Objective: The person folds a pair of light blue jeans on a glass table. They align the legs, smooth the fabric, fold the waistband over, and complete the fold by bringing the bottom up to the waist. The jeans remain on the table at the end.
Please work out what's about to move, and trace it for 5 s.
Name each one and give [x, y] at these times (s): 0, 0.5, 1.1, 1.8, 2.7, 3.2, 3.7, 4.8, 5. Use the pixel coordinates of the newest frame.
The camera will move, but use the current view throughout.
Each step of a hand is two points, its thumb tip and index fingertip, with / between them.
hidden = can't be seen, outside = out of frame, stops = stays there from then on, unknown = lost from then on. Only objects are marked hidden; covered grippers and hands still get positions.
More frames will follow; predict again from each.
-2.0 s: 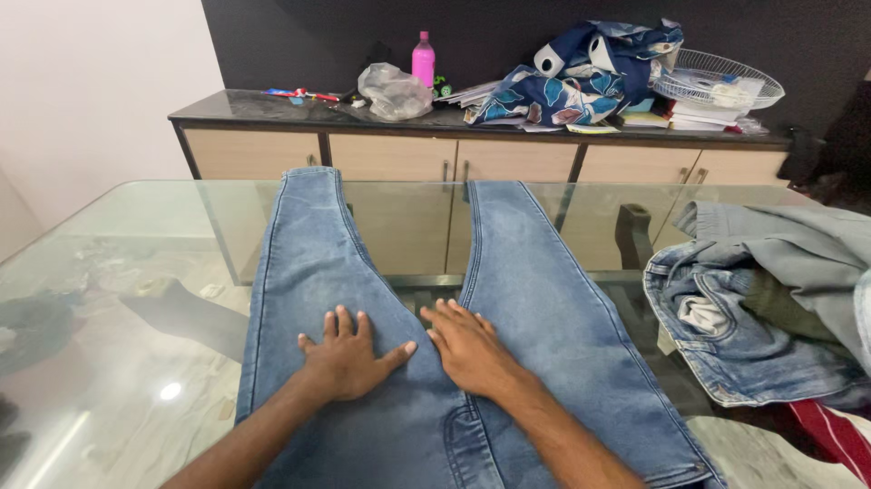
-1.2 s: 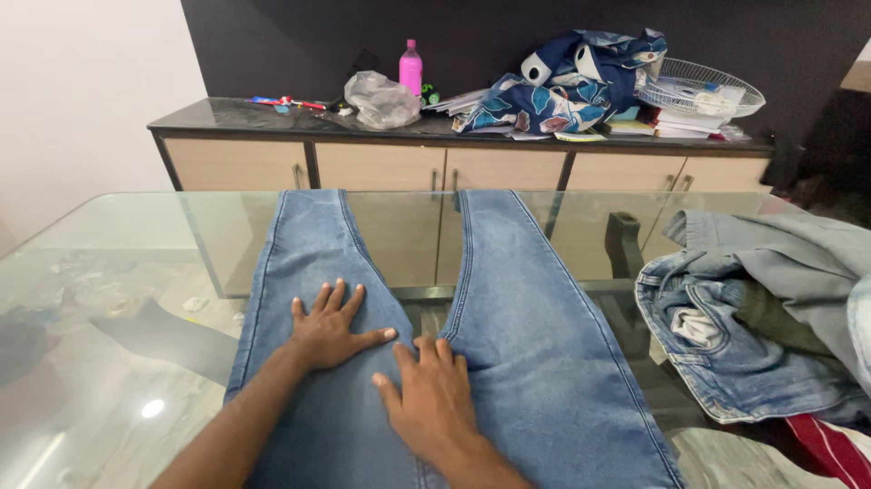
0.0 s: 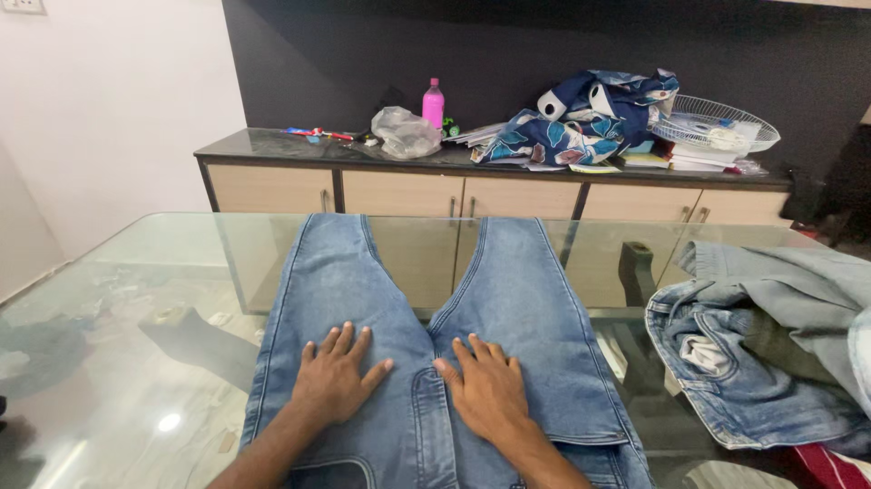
left hand: [387, 365]/[360, 325] [439, 361]/[433, 346] [426, 349]/[420, 335] [439, 336]/[419, 298] [376, 347]/[356, 316] [402, 367]/[398, 333] [406, 378]/[403, 348] [459, 345]/[450, 319] [440, 338]/[425, 319]
right hand: [441, 363]/[457, 344] [448, 350]/[452, 340] [453, 342]/[459, 340] [447, 348]/[459, 316] [459, 327]/[465, 326] [434, 326]/[425, 310] [430, 325]/[442, 320] [455, 373]/[474, 337] [454, 381]/[480, 342]

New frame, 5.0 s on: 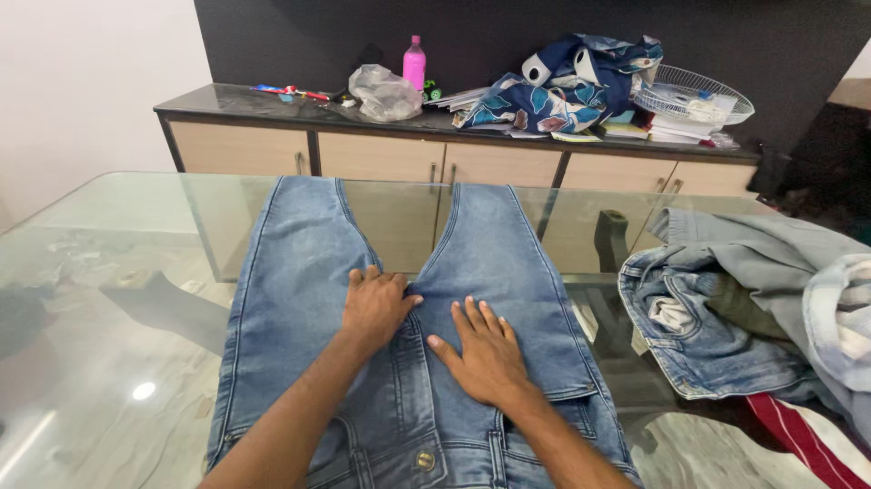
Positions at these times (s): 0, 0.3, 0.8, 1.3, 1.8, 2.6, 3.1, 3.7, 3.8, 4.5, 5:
light blue jeans: [419, 310] [402, 308] [412, 324] [406, 321] [406, 324] [404, 321] [407, 324] [410, 326] [407, 329] [407, 340] [413, 341]
left hand: [419, 301]/[403, 282] [423, 348]/[413, 340] [446, 456]/[442, 440] outside/[439, 470] outside/[433, 449] outside/[436, 461] outside/[432, 481] outside/[421, 484] outside outside/[410, 442] outside/[415, 459]
right hand: [433, 342]/[458, 304] [444, 369]/[443, 334] [443, 410]/[423, 379] [418, 427]/[403, 394] [399, 415]/[405, 402] [447, 483]/[404, 434] [443, 474]/[410, 434] [445, 472]/[421, 429] [450, 482]/[423, 441] outside/[430, 467] [462, 465]/[455, 432]

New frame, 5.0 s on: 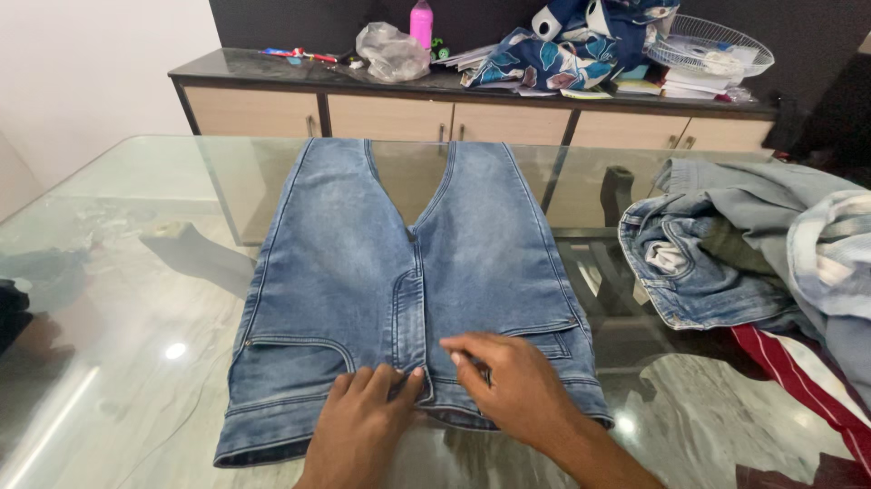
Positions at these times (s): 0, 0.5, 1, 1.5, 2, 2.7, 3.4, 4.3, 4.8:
light blue jeans: [414, 269] [414, 259] [411, 266] [412, 286] [407, 291] [406, 272] [406, 281] [400, 290] [401, 295]
left hand: [419, 417]/[418, 368] [398, 350]/[360, 289] [373, 386]/[333, 322] [418, 300]/[382, 255] [321, 288]/[282, 265] [423, 263]/[415, 238] [463, 285]/[451, 253] [459, 297]/[450, 265] [349, 283]/[327, 248]
right hand: [459, 372]/[453, 348] [430, 369]/[457, 310] [444, 399]/[473, 319] [437, 305]/[452, 265] [464, 300]/[503, 265] [433, 348]/[467, 293] [447, 360]/[485, 301] [466, 319]/[492, 280] [474, 325]/[502, 286]

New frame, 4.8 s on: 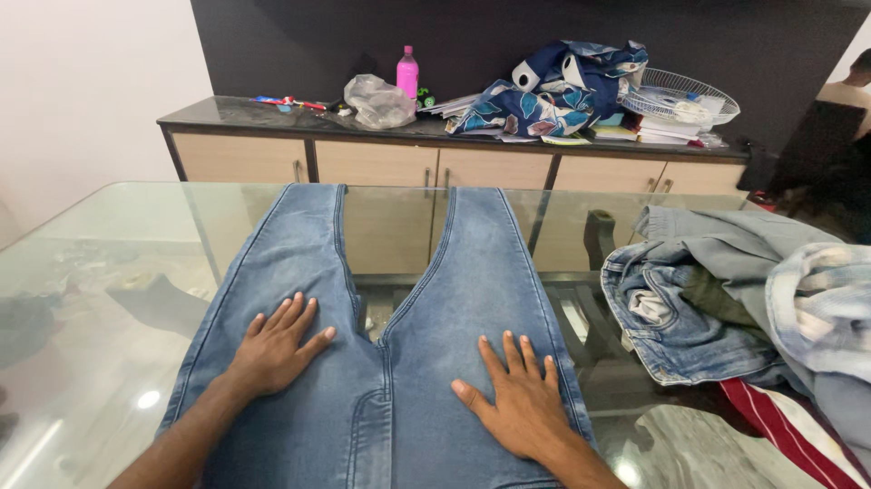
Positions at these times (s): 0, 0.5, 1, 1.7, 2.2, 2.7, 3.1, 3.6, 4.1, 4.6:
light blue jeans: [382, 353] [381, 342] [383, 350] [390, 340] [385, 340] [381, 321] [384, 323] [386, 331] [393, 347] [396, 346]
left hand: [330, 340]/[309, 302] [340, 354]/[328, 313] [326, 319]/[308, 303] [350, 295]/[334, 264] [353, 304]/[342, 282] [338, 271]/[317, 238] [328, 241]/[316, 230] [268, 266]/[246, 247] [366, 343]/[349, 301] [390, 356]/[385, 322]
right hand: [456, 387]/[487, 343] [350, 358]/[353, 320] [343, 382]/[353, 339] [344, 381]/[358, 338] [343, 380]/[358, 341] [337, 361]/[351, 323] [342, 362]/[355, 324] [347, 373]/[357, 334] [391, 389]/[414, 337] [408, 400]/[422, 352]

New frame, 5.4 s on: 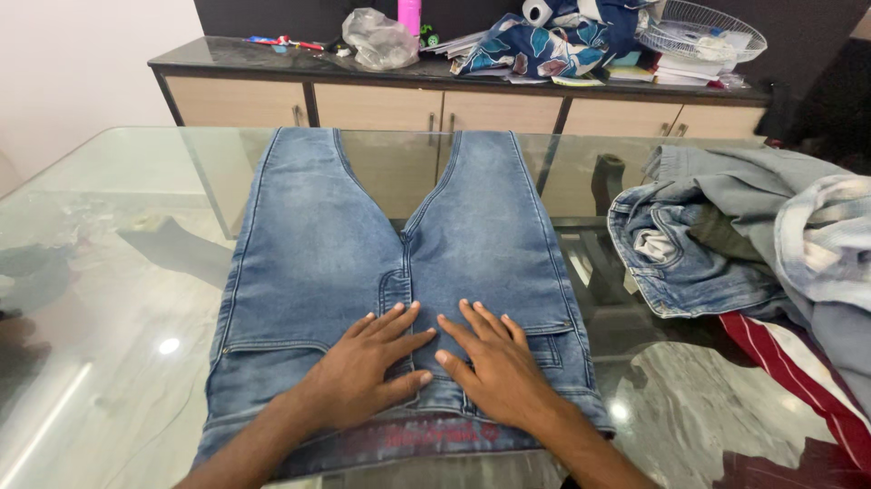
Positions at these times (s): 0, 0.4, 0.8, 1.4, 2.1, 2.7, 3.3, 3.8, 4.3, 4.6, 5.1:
light blue jeans: [407, 272] [406, 263] [407, 262] [366, 270] [368, 264] [339, 269] [304, 267] [299, 264] [290, 268] [290, 269] [299, 269]
left hand: [424, 379]/[426, 328] [448, 391]/[437, 342] [485, 419]/[456, 337] [473, 374]/[422, 298] [427, 349]/[425, 303] [359, 303]/[348, 282] [262, 309]/[287, 303] [226, 261]/[257, 286] [227, 281]/[216, 292] [217, 276]/[226, 287] [242, 283]/[201, 284]
right hand: [443, 357]/[446, 317] [488, 339]/[515, 301] [536, 328]/[542, 294] [397, 287]/[386, 263] [415, 249]/[490, 213] [390, 215]/[401, 192] [209, 278]/[229, 251] [265, 336]/[301, 288] [261, 355]/[284, 303] [249, 375]/[270, 317] [284, 393]/[285, 329]

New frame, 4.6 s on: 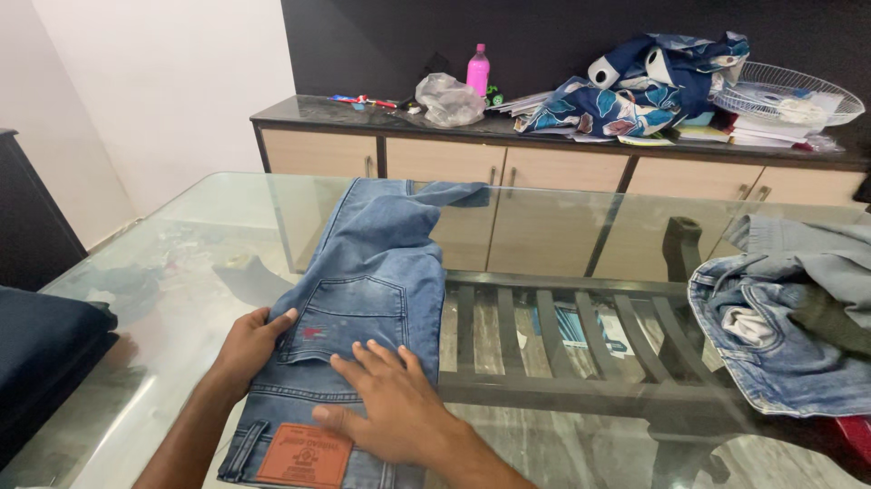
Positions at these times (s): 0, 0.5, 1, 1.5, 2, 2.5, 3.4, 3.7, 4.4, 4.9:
light blue jeans: [361, 312] [369, 313] [426, 320] [439, 325] [439, 327] [432, 338] [414, 333] [405, 325] [400, 313] [397, 304]
left hand: [294, 312]/[299, 322] [313, 320]/[277, 317] [386, 391]/[358, 382] [406, 298]/[387, 312] [358, 278]/[388, 290] [371, 292]/[382, 312] [349, 270]/[352, 285] [304, 253]/[331, 267] [317, 254]/[314, 260] [316, 185]/[327, 187]
right hand: [320, 419]/[341, 360] [351, 443]/[354, 374] [387, 344]/[407, 309] [403, 405]/[416, 356] [402, 382]/[424, 336] [413, 444]/[430, 388] [375, 376]/[390, 333] [375, 381]/[391, 335] [373, 373]/[392, 328] [373, 369]/[393, 326]

